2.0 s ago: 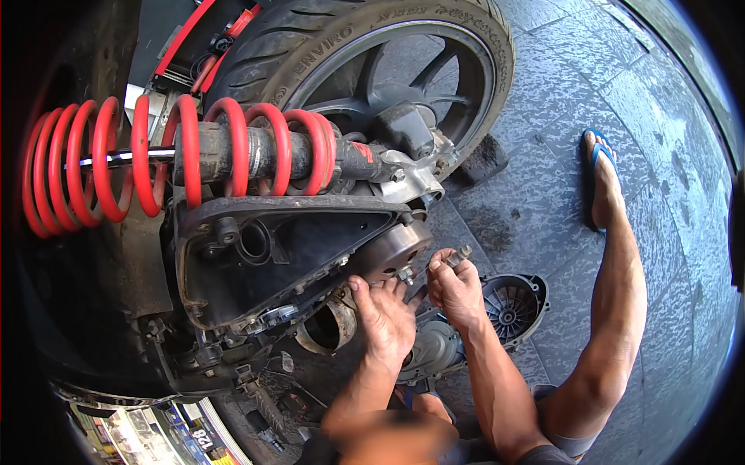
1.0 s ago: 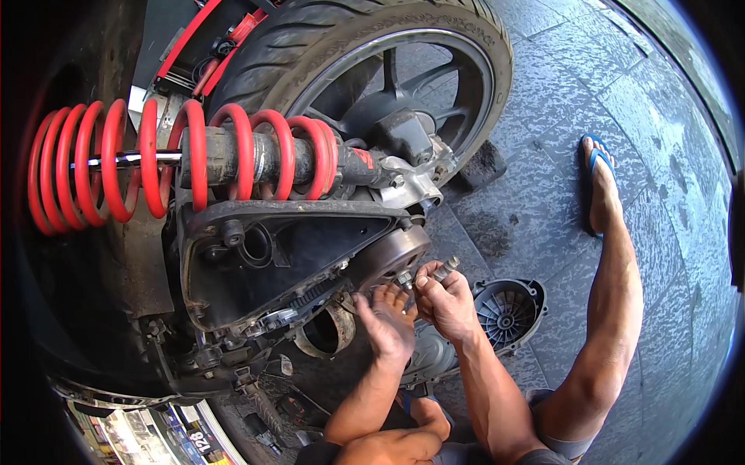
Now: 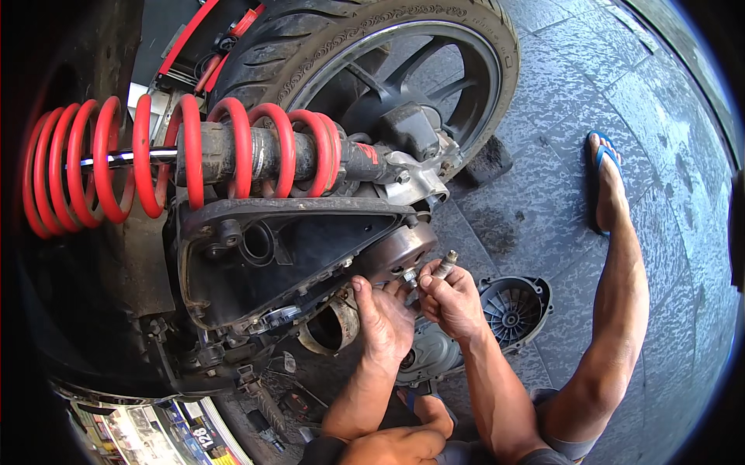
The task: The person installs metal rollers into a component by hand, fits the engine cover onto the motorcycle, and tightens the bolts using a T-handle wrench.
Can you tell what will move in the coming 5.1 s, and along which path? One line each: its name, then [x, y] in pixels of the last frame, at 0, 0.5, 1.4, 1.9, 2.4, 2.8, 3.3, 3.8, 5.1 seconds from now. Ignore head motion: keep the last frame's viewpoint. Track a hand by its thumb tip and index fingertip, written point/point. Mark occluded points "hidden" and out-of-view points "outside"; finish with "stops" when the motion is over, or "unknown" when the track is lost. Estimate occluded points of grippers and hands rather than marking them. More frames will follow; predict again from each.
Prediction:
small metal socket tool: [443, 266] [441, 268] [448, 271] [446, 270] [435, 268] [430, 273] [469, 270] stops
left hand: [347, 282]/[396, 258] [354, 296]/[397, 266] [407, 290]/[417, 278] [406, 288]/[418, 274] [406, 285]/[420, 272] [404, 283]/[416, 275] [402, 290]/[409, 280] [407, 289]/[415, 287] [389, 289]/[395, 288]
right hand: [425, 277]/[424, 279] [424, 279]/[424, 280] [425, 277]/[423, 280] [423, 282]/[422, 287] [420, 277]/[411, 274] [419, 284]/[416, 288] [450, 274]/[449, 279] [454, 275]/[453, 279] [453, 273]/[456, 279]

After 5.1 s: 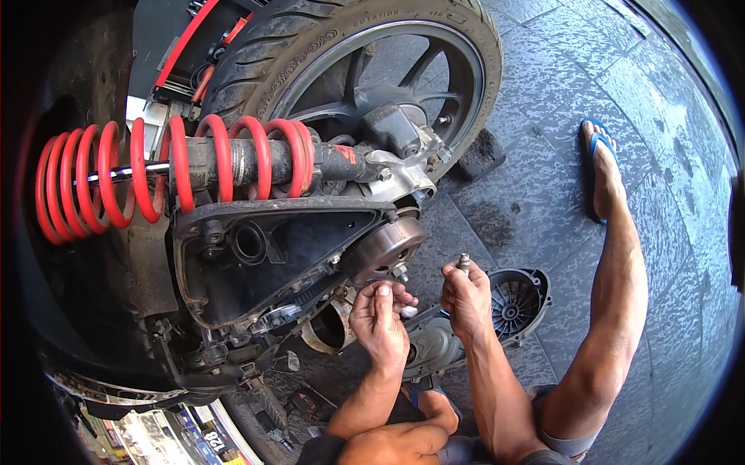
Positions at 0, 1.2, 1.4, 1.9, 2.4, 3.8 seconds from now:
small metal socket tool: [463, 264] [463, 265] [461, 267] [399, 391] hidden hidden
left hand: [383, 285]/[389, 283] [392, 289]/[389, 285] [383, 298]/[385, 298] [373, 405]/[367, 396] outside [344, 449]/[329, 457]
right hand: [448, 267]/[451, 273] [448, 270]/[449, 275] [446, 272]/[447, 276] [376, 403]/[384, 398] outside/[339, 456] [457, 367]/[454, 347]

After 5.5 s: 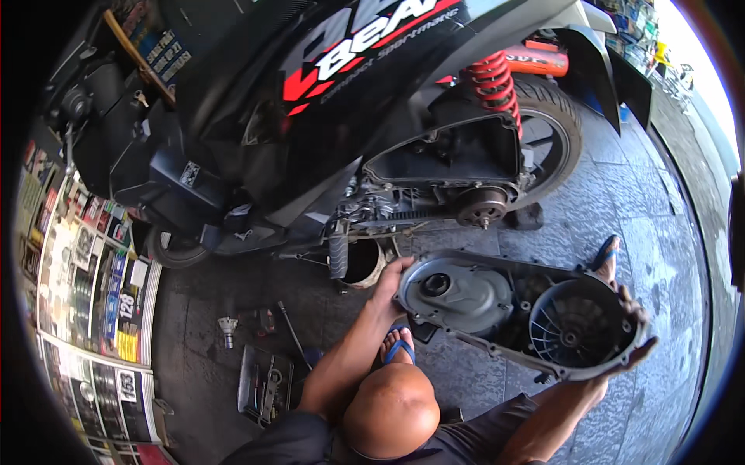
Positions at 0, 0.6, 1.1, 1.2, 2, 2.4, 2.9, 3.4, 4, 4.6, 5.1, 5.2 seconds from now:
grey engine cover with kick-start lever: [518, 314] [472, 284] [438, 247] [437, 242] [438, 223] [440, 221] [443, 220] [426, 234] [444, 222] stops
left hand: [408, 261]/[430, 269] [362, 256]/[388, 246] [334, 243]/[349, 233] [332, 243]/[346, 234] [323, 238]/[337, 230] [321, 236]/[339, 227] stops
right hand: [648, 336]/[632, 300] [583, 292]/[567, 284] [537, 248]/[522, 243] [536, 242]/[521, 236] [529, 222]/[520, 213] [528, 218]/[517, 209] [528, 217]/[517, 208] unknown

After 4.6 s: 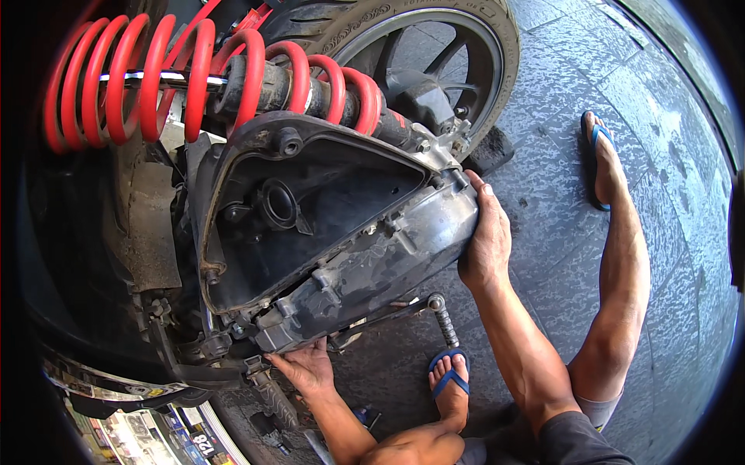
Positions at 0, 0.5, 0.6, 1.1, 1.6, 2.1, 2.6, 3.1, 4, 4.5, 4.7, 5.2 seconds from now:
grey engine cover with kick-start lever: [372, 267] [383, 266] [387, 263] [387, 263] [378, 266] [374, 266] [369, 271] [370, 266] [363, 275] stops
left hand: [264, 358]/[279, 321] [265, 358]/[276, 322] [265, 358]/[275, 322] [264, 358]/[274, 324] [263, 357]/[274, 321] [257, 353]/[270, 317] [258, 352]/[269, 317] [262, 353]/[272, 321] [265, 350]/[280, 315] [277, 357]/[296, 324] [280, 360]/[292, 341] [266, 342]/[267, 316]
right hand: [488, 185]/[464, 174] [485, 185]/[464, 174] [485, 184]/[464, 174] [484, 183]/[464, 171] [487, 182]/[465, 167] [487, 183]/[465, 165] [483, 181]/[466, 165] [511, 178]/[499, 151] [520, 234]/[493, 216] [512, 228]/[477, 211] [526, 245]/[500, 221] [516, 183]/[499, 157]

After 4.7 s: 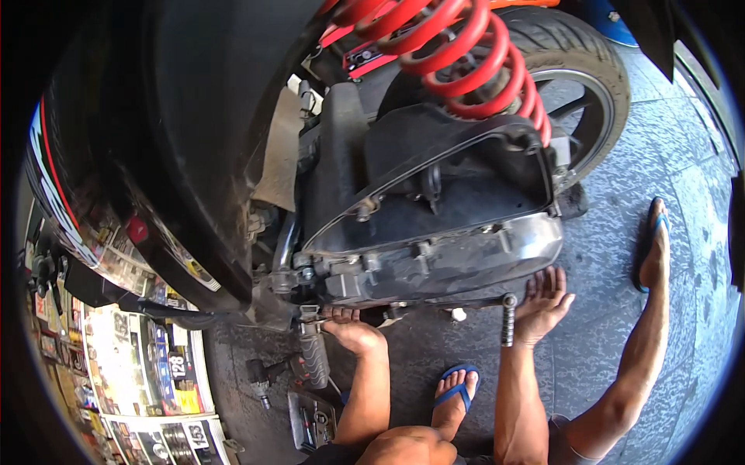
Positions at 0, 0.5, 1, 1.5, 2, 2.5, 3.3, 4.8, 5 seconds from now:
grey engine cover with kick-start lever: [438, 267] [442, 262] [443, 263] [442, 261] [456, 258] stops
left hand: [314, 319]/[332, 305] [311, 297]/[319, 273] [315, 293]/[320, 275] [333, 294]/[342, 272] [357, 289]/[363, 277] [369, 272]/[375, 268] [370, 287]/[379, 288] [431, 414]/[433, 414] [449, 425]/[449, 424]
right hand: [575, 293]/[560, 265] [590, 237]/[581, 210] [591, 218]/[591, 194] [611, 261]/[612, 235] [602, 241]/[594, 226] [551, 338]/[535, 335] [548, 323]/[535, 321] unknown

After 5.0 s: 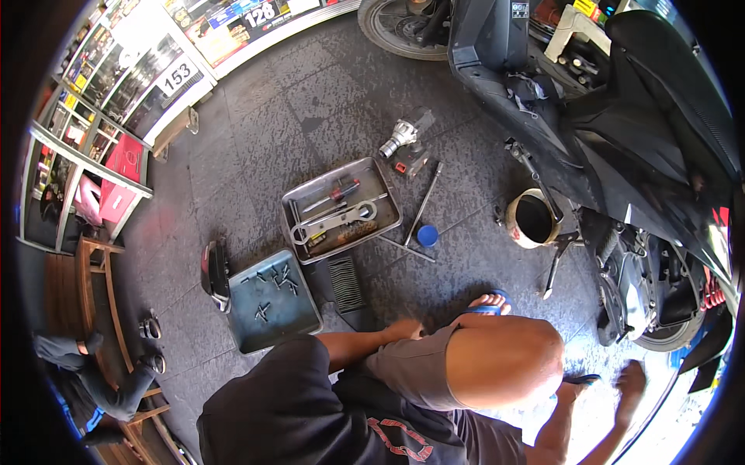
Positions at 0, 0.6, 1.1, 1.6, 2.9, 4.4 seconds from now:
teal plastic tray of bolts: [271, 302] [271, 302] [271, 302] [271, 302] [262, 284] [534, 288]
black and red motorcycle part: [215, 273] [215, 273] [215, 273] [211, 258] [233, 220] [233, 220]
left hand: [424, 335]/[417, 333] [368, 305]/[363, 308] [241, 301]/[235, 315] [219, 268]/[208, 288] [310, 315]/[304, 310] [505, 312]/[499, 301]
right hand: [627, 378]/[625, 365] [540, 372]/[537, 373] [563, 345]/[561, 348] [559, 337]/[557, 339] [538, 331]/[534, 333] [545, 321]/[531, 321]

